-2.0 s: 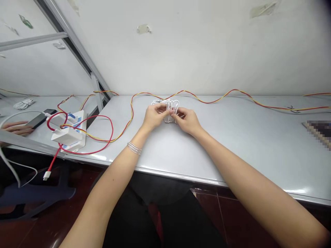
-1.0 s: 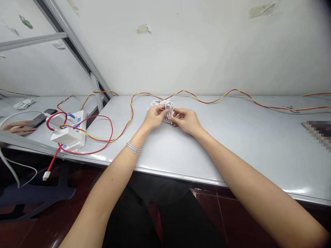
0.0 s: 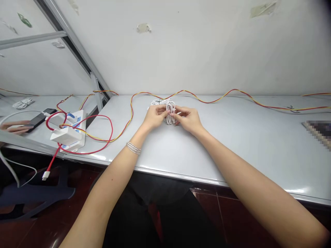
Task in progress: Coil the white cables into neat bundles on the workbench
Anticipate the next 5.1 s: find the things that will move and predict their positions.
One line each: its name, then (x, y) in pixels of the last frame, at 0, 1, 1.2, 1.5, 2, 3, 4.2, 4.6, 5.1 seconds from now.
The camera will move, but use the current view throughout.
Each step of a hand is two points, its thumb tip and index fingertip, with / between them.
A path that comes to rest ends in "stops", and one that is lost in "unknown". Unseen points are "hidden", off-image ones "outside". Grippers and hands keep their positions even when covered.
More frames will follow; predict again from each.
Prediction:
left hand: (174, 111)/(174, 109) (173, 110)/(170, 109) (174, 110)/(170, 108) (172, 112)/(170, 107) (174, 115)/(166, 107) (178, 117)/(172, 107) (165, 96)/(162, 103) (173, 113)/(161, 106) (172, 117)/(166, 107)
right hand: (170, 114)/(169, 108) (169, 114)/(170, 108) (170, 113)/(172, 105) (172, 112)/(173, 104) (174, 108)/(173, 107) (176, 106)/(177, 107) (183, 99)/(186, 103) (187, 95)/(188, 101) (183, 99)/(185, 103)

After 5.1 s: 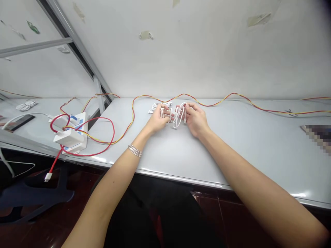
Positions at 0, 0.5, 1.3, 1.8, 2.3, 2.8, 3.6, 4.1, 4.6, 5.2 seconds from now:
left hand: (172, 119)/(167, 110) (177, 121)/(177, 113) (173, 111)/(171, 110) (173, 111)/(172, 114) (172, 115)/(175, 116) (177, 114)/(171, 118) (178, 115)/(174, 119) (176, 112)/(172, 117) (179, 117)/(173, 121) (180, 117)/(172, 123)
right hand: (183, 102)/(185, 107) (179, 107)/(178, 108) (191, 100)/(191, 104) (182, 106)/(184, 109) (182, 108)/(183, 110) (178, 109)/(179, 112) (173, 110)/(175, 115) (177, 108)/(178, 111) (175, 110)/(171, 111) (176, 109)/(167, 108)

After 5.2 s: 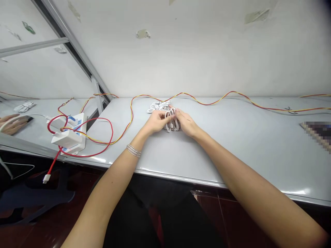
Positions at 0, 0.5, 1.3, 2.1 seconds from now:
left hand: (179, 116)/(171, 123) (176, 114)/(168, 122) (170, 112)/(167, 109) (165, 118)/(170, 116)
right hand: (174, 108)/(166, 107) (175, 107)/(172, 110) (177, 107)/(176, 105) (177, 116)/(175, 111)

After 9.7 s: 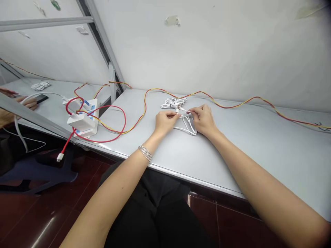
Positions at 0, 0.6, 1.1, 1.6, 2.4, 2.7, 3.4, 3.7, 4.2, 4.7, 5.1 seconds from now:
white charging cable: (186, 122) (186, 122) (185, 122) (185, 122) (187, 120) (188, 121) (192, 126) (193, 125) (182, 112) (182, 113) (183, 115)
left hand: (181, 115)/(180, 117) (181, 115)/(180, 117) (179, 114)/(180, 116) (176, 112)/(175, 112) (190, 131)/(184, 117) (191, 132)/(183, 125) (186, 126)/(194, 124) (183, 125)/(191, 124) (179, 113)/(176, 105) (178, 113)/(175, 110) (182, 113)/(172, 108)
right hand: (192, 112)/(187, 112) (191, 112)/(186, 113) (190, 112)/(186, 111) (193, 110)/(191, 108) (197, 108)/(195, 108) (195, 111)/(193, 111) (190, 115)/(188, 117) (190, 114)/(189, 115) (187, 117)/(185, 117) (186, 119)/(184, 119) (183, 121)/(188, 121)

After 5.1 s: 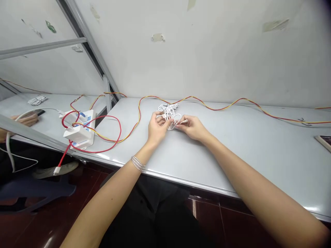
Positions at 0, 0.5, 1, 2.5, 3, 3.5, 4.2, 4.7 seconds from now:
white charging cable: (174, 121) (174, 119) (173, 121) (171, 124) stops
left hand: (173, 119)/(164, 115) (171, 119)/(166, 116) (173, 119)/(166, 117) (171, 117)/(168, 114) (176, 121)/(174, 117) (172, 120)/(172, 118) (175, 123)/(173, 119) (173, 121)/(171, 117)
right hand: (174, 126)/(179, 126) (173, 129)/(175, 129) (177, 124)/(175, 128) (176, 131)/(172, 134) (176, 131)/(174, 133) (170, 136)/(167, 136) (171, 132)/(171, 132) (170, 126)/(171, 131)

